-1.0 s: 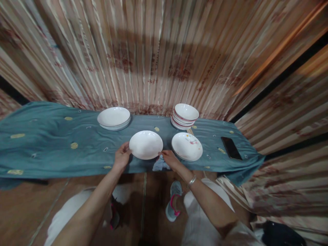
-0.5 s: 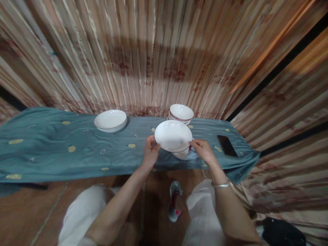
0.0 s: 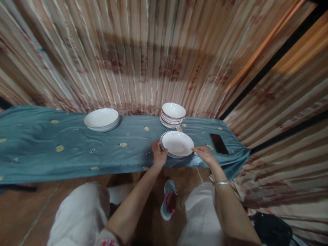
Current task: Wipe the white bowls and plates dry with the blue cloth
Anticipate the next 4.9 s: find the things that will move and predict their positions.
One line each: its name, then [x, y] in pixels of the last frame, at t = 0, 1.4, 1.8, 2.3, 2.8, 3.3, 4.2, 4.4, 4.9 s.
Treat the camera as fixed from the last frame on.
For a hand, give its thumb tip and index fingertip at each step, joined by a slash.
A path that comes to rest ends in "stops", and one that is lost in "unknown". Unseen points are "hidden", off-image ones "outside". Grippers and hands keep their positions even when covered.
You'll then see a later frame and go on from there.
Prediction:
white plate: [101, 118] [101, 118] [101, 118] [103, 120] [106, 127] [124, 147] [125, 149] [124, 150] [126, 148]
blue cloth: [198, 161] [140, 154] [120, 136] [122, 131] [130, 139] [145, 160] [132, 151] [135, 150] [128, 140]
left hand: [165, 150]/[163, 143] [124, 135]/[115, 132] [111, 134]/[99, 133] [100, 137]/[94, 133] [88, 136]/[98, 134] [110, 142]/[118, 145] [112, 144]/[119, 145] stops
right hand: [191, 148]/[193, 155] [133, 146]/[132, 149] [115, 127]/[118, 132] [115, 123]/[118, 123] [125, 129]/[127, 132] [142, 149]/[147, 154] [137, 156]/[133, 156] [141, 154]/[137, 156] [131, 142]/[129, 138]

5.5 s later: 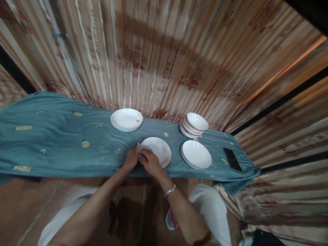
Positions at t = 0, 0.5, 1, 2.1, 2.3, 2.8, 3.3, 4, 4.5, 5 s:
blue cloth: [140, 154] [155, 166] [162, 155] [148, 143] [147, 144] [150, 158] [163, 157] [157, 144] [146, 148] [146, 141]
left hand: [142, 145]/[143, 151] [144, 147]/[145, 149] [142, 148]/[143, 144] [143, 148]/[145, 147] [143, 147]/[145, 149] [143, 148]/[146, 144] stops
right hand: [142, 158]/[137, 152] [157, 169]/[153, 169] [167, 157]/[164, 157] [147, 148]/[146, 140] [144, 151]/[141, 144] [152, 165]/[145, 162] [162, 162]/[157, 159] [153, 151]/[151, 148] [144, 157]/[139, 152] [143, 150]/[142, 141]

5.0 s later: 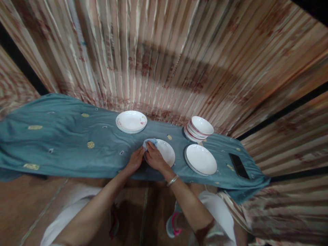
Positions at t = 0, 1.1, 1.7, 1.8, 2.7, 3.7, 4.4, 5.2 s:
blue cloth: [149, 143] [167, 159] [151, 156] [151, 156] [166, 146] [160, 159] [151, 146] [146, 145]
right hand: [146, 152]/[145, 143] [171, 162]/[169, 165] [148, 164]/[142, 157] [147, 161]/[142, 154] [163, 154]/[161, 154] [163, 154]/[159, 157] [154, 148]/[151, 146] [149, 149]/[144, 144]

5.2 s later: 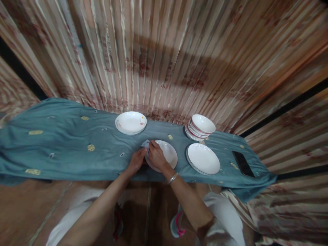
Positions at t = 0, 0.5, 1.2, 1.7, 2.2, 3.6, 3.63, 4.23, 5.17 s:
blue cloth: [146, 146] [166, 144] [161, 171] [147, 157] [168, 164] [164, 168] [165, 168] [154, 158] [185, 200]
left hand: [147, 148]/[150, 150] [149, 150]/[150, 146] [146, 148]/[149, 146] [144, 147]/[149, 150] [148, 152]/[151, 147] [149, 152]/[152, 148] [149, 152]/[152, 148] [148, 152]/[150, 148] [167, 174]/[171, 175]
right hand: [150, 150]/[144, 145] [168, 145]/[166, 145] [165, 175]/[160, 172] [148, 160]/[144, 161] [170, 166]/[168, 170] [168, 172]/[162, 170] [168, 171]/[163, 169] [158, 163]/[152, 163] [195, 197]/[194, 203]

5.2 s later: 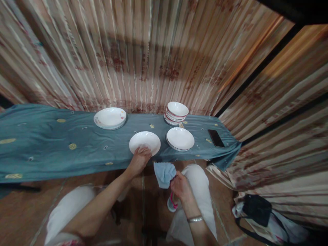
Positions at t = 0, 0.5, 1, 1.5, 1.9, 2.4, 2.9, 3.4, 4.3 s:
white plate: [145, 143] [143, 135] [138, 140] stops
blue cloth: [165, 174] [154, 147] [131, 128] [153, 134] [146, 143] [130, 142] [142, 127] [146, 134] [126, 132]
left hand: [149, 158]/[153, 158] [140, 137]/[141, 139] [130, 137]/[130, 137] [128, 137]/[129, 137] [127, 137]/[128, 136] [129, 136]/[130, 136] [130, 135]/[129, 136] [129, 136]/[128, 136] [126, 134]/[128, 134]
right hand: [172, 170]/[172, 174] [161, 146]/[158, 145] [133, 132]/[131, 125] [154, 136]/[152, 132] [143, 148]/[149, 141] [129, 148]/[135, 135] [141, 132]/[145, 122] [144, 138]/[150, 130] [128, 135]/[126, 127]

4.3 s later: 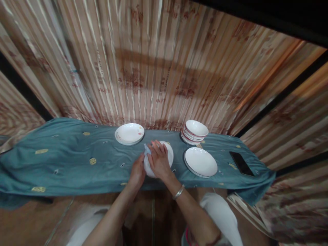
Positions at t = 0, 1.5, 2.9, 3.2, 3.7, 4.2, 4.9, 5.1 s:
white plate: [158, 159] [151, 162] [151, 160] [153, 159] [153, 159] [153, 159] [157, 161] [157, 161]
blue cloth: [147, 150] [163, 161] [138, 165] [137, 156] [145, 143] [139, 150] [167, 146] [171, 150]
left hand: [146, 153]/[148, 153] [139, 160]/[143, 156] [135, 154]/[141, 153] [135, 153]/[143, 151] [144, 154]/[143, 155] [146, 155]/[145, 151] [149, 157]/[150, 152] [149, 158]/[150, 152]
right hand: [148, 154]/[147, 145] [161, 167]/[165, 158] [140, 167]/[135, 158] [138, 156]/[136, 154] [148, 143]/[147, 149] [141, 150]/[138, 148] [168, 147]/[165, 153] [171, 153]/[167, 156]

